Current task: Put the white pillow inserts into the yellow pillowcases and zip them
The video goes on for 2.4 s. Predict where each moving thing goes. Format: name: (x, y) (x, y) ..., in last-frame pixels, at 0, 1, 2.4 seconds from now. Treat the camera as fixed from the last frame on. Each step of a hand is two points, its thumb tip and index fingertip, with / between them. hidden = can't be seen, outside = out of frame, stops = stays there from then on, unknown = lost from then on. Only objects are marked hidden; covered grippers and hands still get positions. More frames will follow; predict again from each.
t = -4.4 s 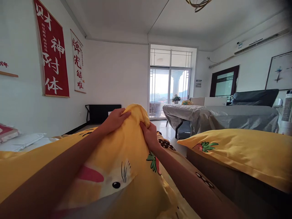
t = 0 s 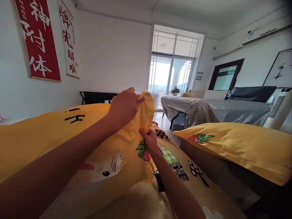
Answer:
yellow rabbit-print pillowcase with pillow: (84, 161) (76, 161) (59, 160)
left hand: (142, 97)/(133, 105) (126, 89)/(112, 96) (137, 81)/(121, 91)
right hand: (138, 130)/(138, 130) (134, 152)/(136, 155) (110, 172)/(110, 177)

